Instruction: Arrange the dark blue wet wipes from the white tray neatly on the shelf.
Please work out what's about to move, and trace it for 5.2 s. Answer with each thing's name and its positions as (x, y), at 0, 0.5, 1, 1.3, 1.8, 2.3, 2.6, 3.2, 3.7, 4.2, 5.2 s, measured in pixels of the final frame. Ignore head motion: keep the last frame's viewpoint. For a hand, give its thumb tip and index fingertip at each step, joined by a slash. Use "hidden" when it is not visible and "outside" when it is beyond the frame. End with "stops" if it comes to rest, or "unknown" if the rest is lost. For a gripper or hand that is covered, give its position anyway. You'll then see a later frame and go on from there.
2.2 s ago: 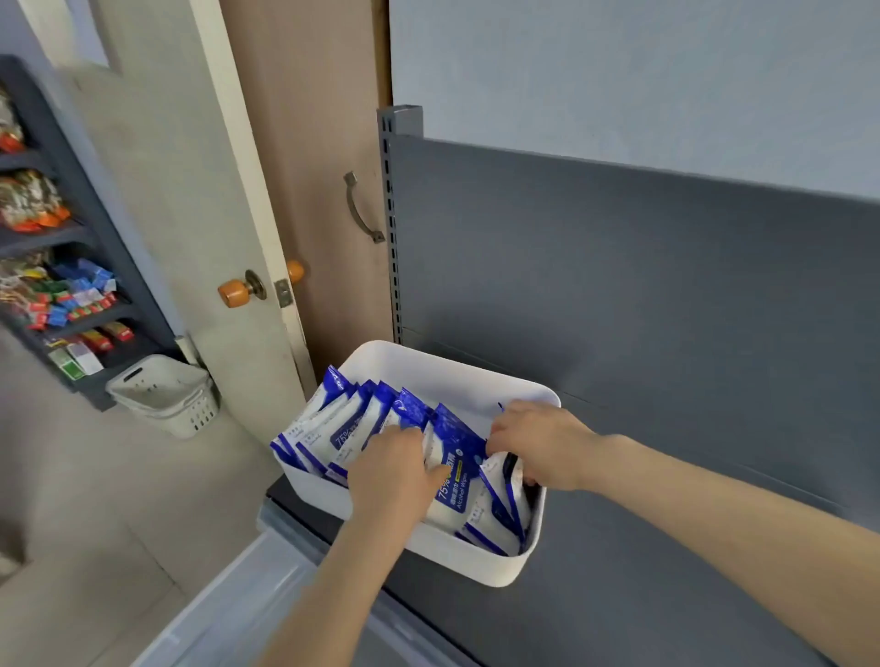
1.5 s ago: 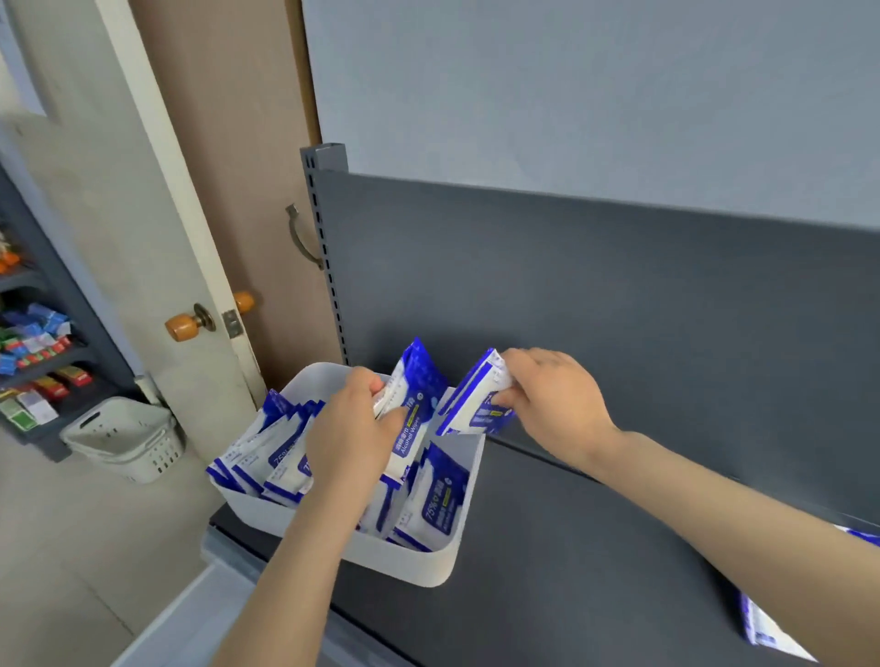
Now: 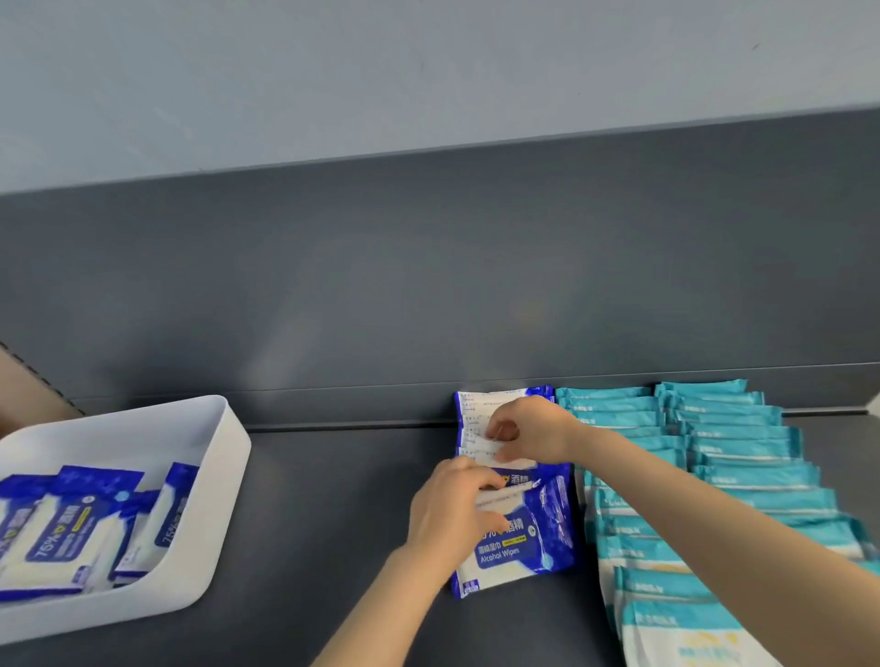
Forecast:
dark blue wipe packs bunch: (520, 536) (523, 545) (522, 550) (528, 547) (525, 550) (492, 521) stops
dark blue wipe packs bunch: (502, 457) (502, 475) (518, 470) (522, 471) (510, 471) (512, 487) stops
dark blue wipe packs bunch: hidden hidden hidden hidden hidden (35, 532) (35, 532) (41, 535) (58, 527) (13, 467) (388, 531)
dark blue wipe packs bunch: (162, 520) (162, 520) (162, 520) (162, 520) (162, 520) (162, 520) (162, 520) (160, 538) (151, 542) (125, 459) (498, 550)
left hand: (510, 514)/(503, 474) (513, 504)/(471, 452) (515, 521)/(494, 478) (512, 510)/(494, 446) (498, 516)/(481, 476) (284, 478)/(286, 449) (47, 530)/(44, 501) (46, 536)/outside (74, 524)/(16, 502) (27, 461)/outside (361, 531)/(357, 512)
right hand: (498, 453)/(489, 436) (526, 466)/(500, 432) (567, 600)/(552, 550) (547, 523)/(526, 443) (539, 517)/(518, 456) (374, 486)/(345, 445) (226, 500)/(189, 472) (171, 506)/(140, 526) (167, 503)/(144, 519) (181, 434)/(158, 423) (503, 535)/(498, 511)

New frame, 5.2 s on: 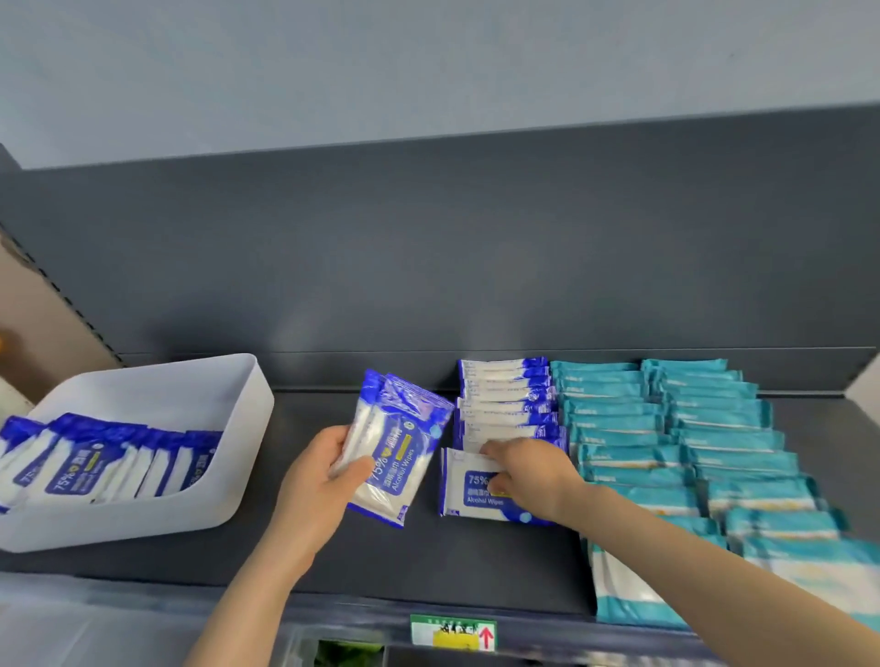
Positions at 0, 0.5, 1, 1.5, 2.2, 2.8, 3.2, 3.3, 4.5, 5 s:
dark blue wipe packs bunch: (393, 447) (511, 543) (524, 562) (531, 558) stops
dark blue wipe packs bunch: (488, 488) (494, 471) (501, 483) stops
dark blue wipe packs bunch: hidden hidden hidden hidden (98, 470) (161, 474) (197, 472) (212, 469) (417, 425) (423, 444)
dark blue wipe packs bunch: hidden hidden hidden hidden (158, 470) (209, 479) (179, 422) (189, 394) (406, 385) (417, 389)
left hand: (370, 456)/(367, 439) (489, 505)/(481, 459) (498, 512)/(460, 457) (410, 470)/(405, 432) (45, 484)/(49, 453) (145, 470)/(116, 463) (157, 473)/(148, 459) (181, 469)/(167, 452) (382, 399)/(392, 368) (398, 420)/(375, 391)
right hand: (493, 477)/(490, 459) (508, 460)/(492, 442) (522, 546)/(521, 468) (480, 477)/(464, 424) (174, 456)/(141, 446) (188, 459)/(164, 463) (190, 402)/(171, 389) (198, 376)/(181, 360) (408, 375)/(405, 371) (422, 375)/(409, 348)

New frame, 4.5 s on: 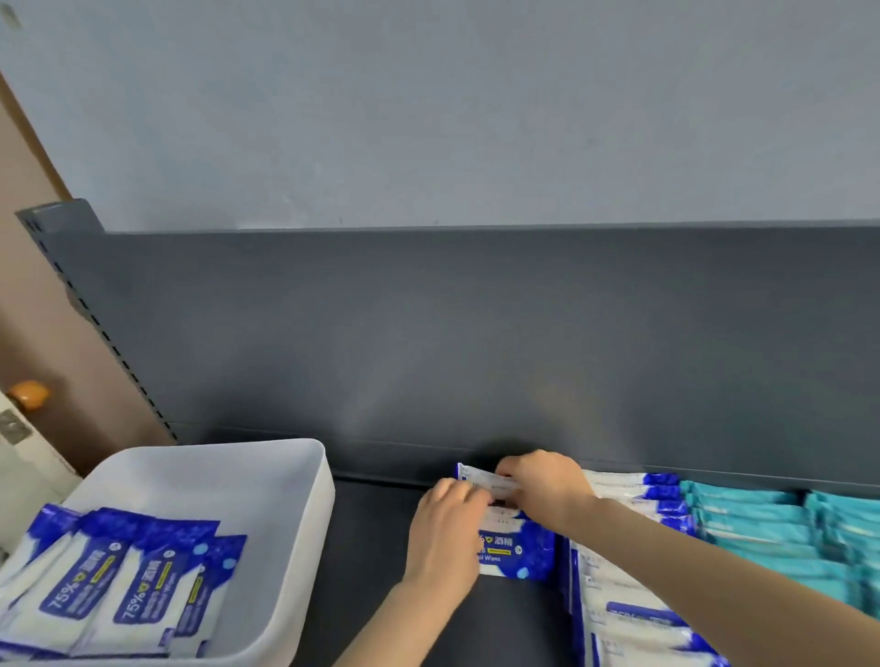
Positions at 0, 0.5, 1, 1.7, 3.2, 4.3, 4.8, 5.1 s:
dark blue wipe packs bunch: (512, 547) (511, 563) (515, 574) (500, 547) stops
dark blue wipe packs bunch: (488, 483) (498, 486) (495, 486) (515, 464) stops
dark blue wipe packs bunch: (76, 584) (76, 584) (76, 584) (47, 590) (59, 548) (397, 559) (507, 651) (506, 655)
dark blue wipe packs bunch: (154, 589) (154, 589) (154, 589) (154, 589) (223, 601) (497, 595) (502, 552) (496, 549)
left hand: (481, 519)/(492, 479) (495, 545)/(462, 499) (482, 528)/(454, 482) (30, 573)/(30, 549) (86, 565)/(29, 550) (382, 550)/(363, 514) (476, 628)/(485, 573) (486, 616)/(445, 543)
right hand: (509, 488)/(503, 479) (526, 489)/(509, 451) (509, 500)/(492, 462) (216, 543)/(186, 519) (229, 580)/(207, 569) (489, 597)/(487, 540) (497, 556)/(491, 516) (511, 543)/(491, 511)

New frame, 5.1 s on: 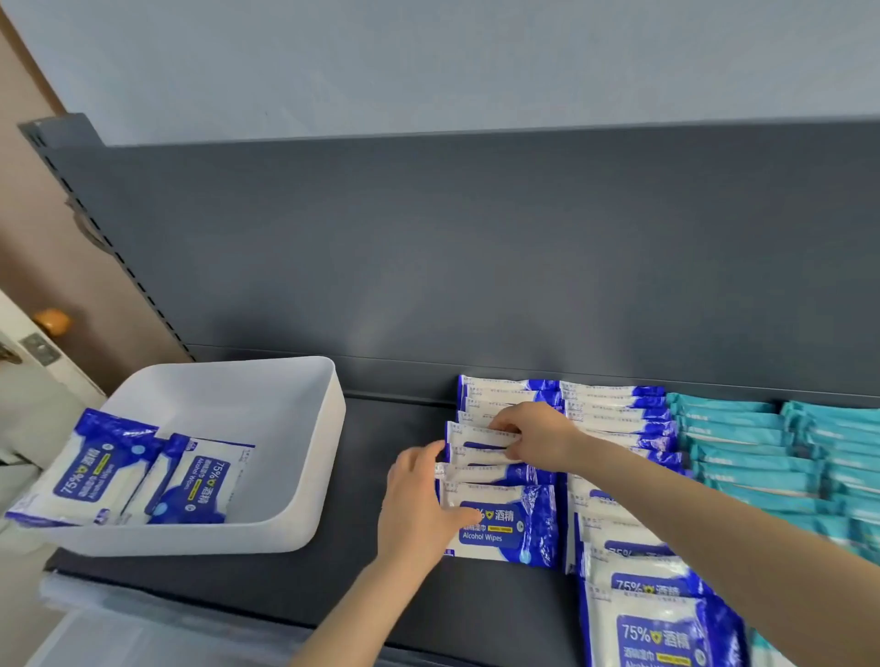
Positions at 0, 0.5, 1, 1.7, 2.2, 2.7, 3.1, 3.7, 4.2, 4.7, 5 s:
dark blue wipe packs bunch: (498, 523) (512, 544) (500, 548) stops
dark blue wipe packs bunch: (91, 468) (91, 468) (91, 468) (89, 457) (110, 467) (167, 472) (189, 473) (264, 369) (389, 444) (498, 580) (508, 586)
dark blue wipe packs bunch: (195, 481) (195, 481) (195, 481) (195, 481) (184, 506) (215, 449) (243, 414) (418, 413) (487, 572) (483, 489) (496, 502)
left hand: (482, 500)/(446, 443) (500, 510)/(463, 451) (244, 434)/(236, 402) (90, 466)/(47, 455) (104, 461)/(60, 457) (158, 468)/(133, 469) (167, 484)/(147, 472) (238, 374)/(210, 351) (359, 442)/(351, 416) (473, 554)/(492, 517) (494, 555)/(480, 495)
right hand: (506, 443)/(489, 418) (518, 444)/(499, 412) (355, 412)/(325, 386) (201, 493)/(131, 471) (192, 496)/(155, 474) (242, 460)/(222, 429) (259, 418)/(248, 393) (412, 423)/(427, 388) (479, 571)/(473, 528) (486, 522)/(485, 487) (511, 507)/(501, 471)

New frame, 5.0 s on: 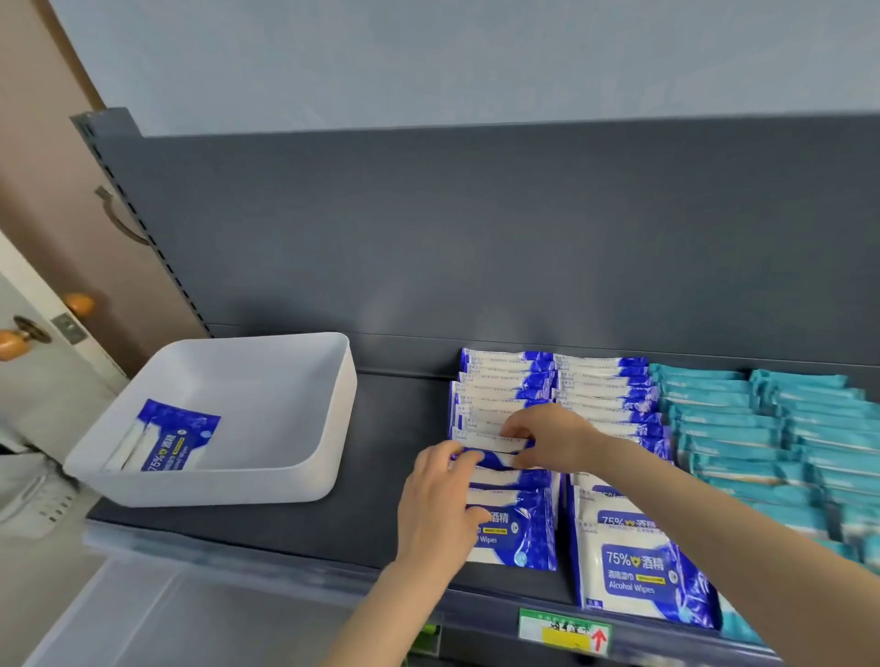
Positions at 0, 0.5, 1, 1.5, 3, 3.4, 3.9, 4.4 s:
dark blue wipe packs bunch: (506, 525) (522, 547) (511, 515) stops
dark blue wipe pack: (144, 437) (144, 437) (144, 437) (136, 428) (209, 435) (289, 335) (497, 496) (517, 552)
dark blue wipe pack: (176, 439) (176, 439) (176, 439) (176, 439) (304, 341) (466, 370) (625, 499) (633, 567)
left hand: (494, 495)/(482, 445) (510, 516)/(492, 460) (377, 429)/(369, 400) (112, 438)/(113, 416) (208, 448)/(182, 429) (271, 327)/(256, 338) (507, 478)/(499, 472) (529, 539)/(530, 528)
right hand: (509, 457)/(500, 429) (514, 457)/(500, 427) (451, 403)/(428, 388) (275, 393)/(243, 389) (315, 335)/(312, 324) (459, 365)/(465, 344) (625, 499)/(649, 490) (633, 553)/(613, 518)

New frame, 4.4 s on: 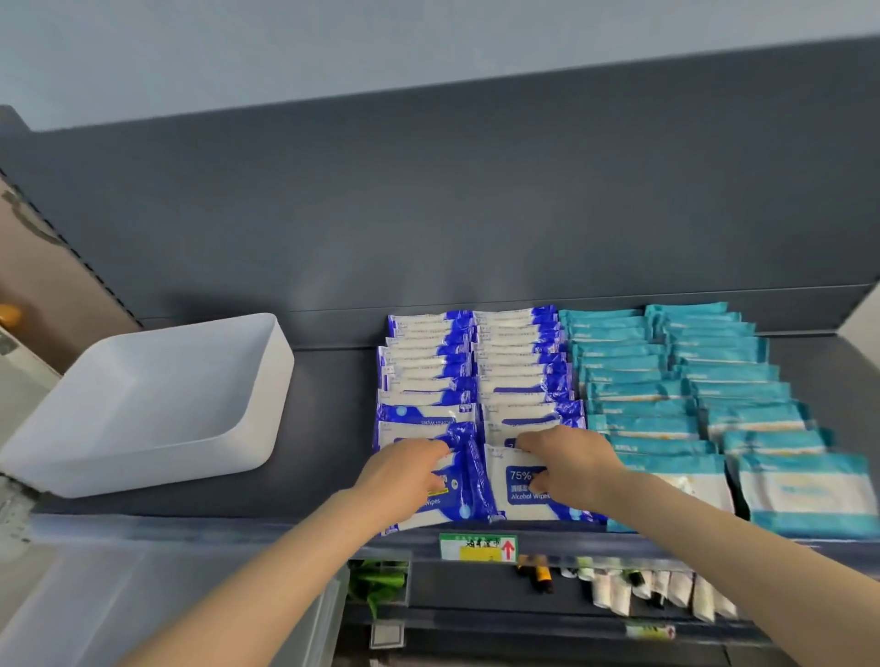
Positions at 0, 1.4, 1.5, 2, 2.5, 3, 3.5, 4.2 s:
white plastic tray: (154, 402) (154, 402) (154, 402) (154, 402) (156, 410) (161, 404) (150, 402) outside
left hand: (442, 474)/(444, 465) (366, 402)/(353, 366) (312, 390)/(307, 356) (97, 419)/(39, 400) (86, 457)/(1, 450) (114, 491)/(76, 458) (100, 502)/(65, 454) unknown
right hand: (530, 473)/(517, 447) (502, 421)/(488, 374) (461, 391)/(447, 347) (284, 352)/(263, 332) (258, 327)/(243, 308) (262, 351)/(236, 342) (259, 348)/(227, 345) outside

